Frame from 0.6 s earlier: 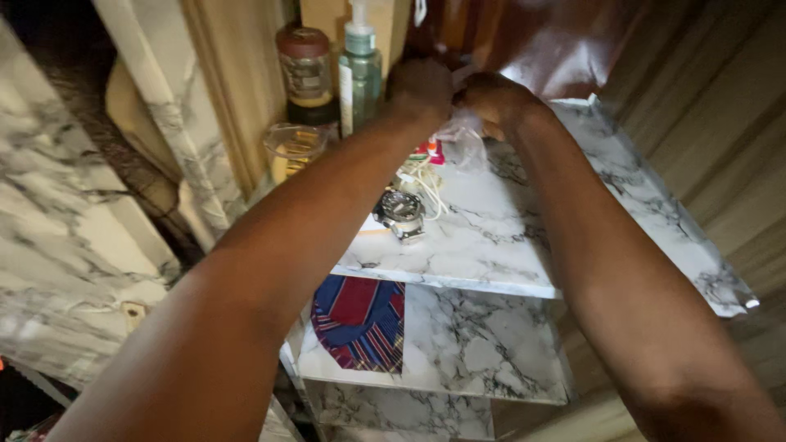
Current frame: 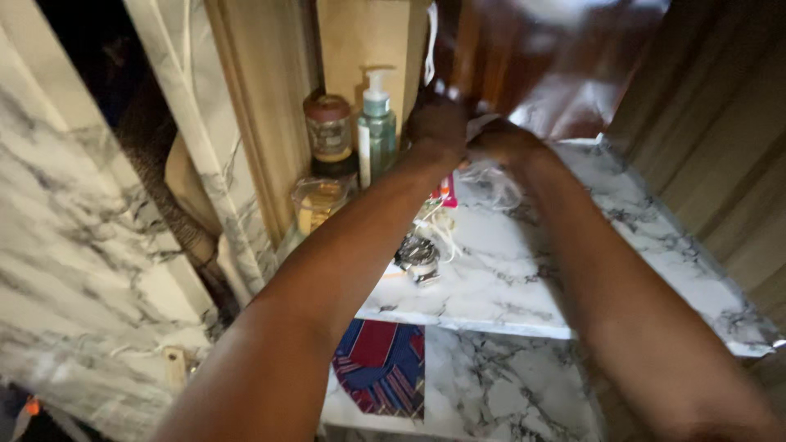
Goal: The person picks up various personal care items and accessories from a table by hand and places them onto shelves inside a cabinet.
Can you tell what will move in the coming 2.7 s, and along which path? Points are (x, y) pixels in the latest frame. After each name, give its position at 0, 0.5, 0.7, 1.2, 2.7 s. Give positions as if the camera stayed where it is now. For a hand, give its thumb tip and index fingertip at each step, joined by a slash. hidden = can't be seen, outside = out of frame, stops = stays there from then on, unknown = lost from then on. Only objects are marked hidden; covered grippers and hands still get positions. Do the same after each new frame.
left hand: (462, 135)/(442, 103) (460, 120)/(460, 102) (498, 97)/(490, 91) (480, 113)/(477, 96) (427, 321)/(451, 283)
right hand: (462, 160)/(454, 149) (454, 160)/(453, 148) (452, 129)/(446, 123) (447, 141)/(444, 123) (602, 166)/(582, 104)

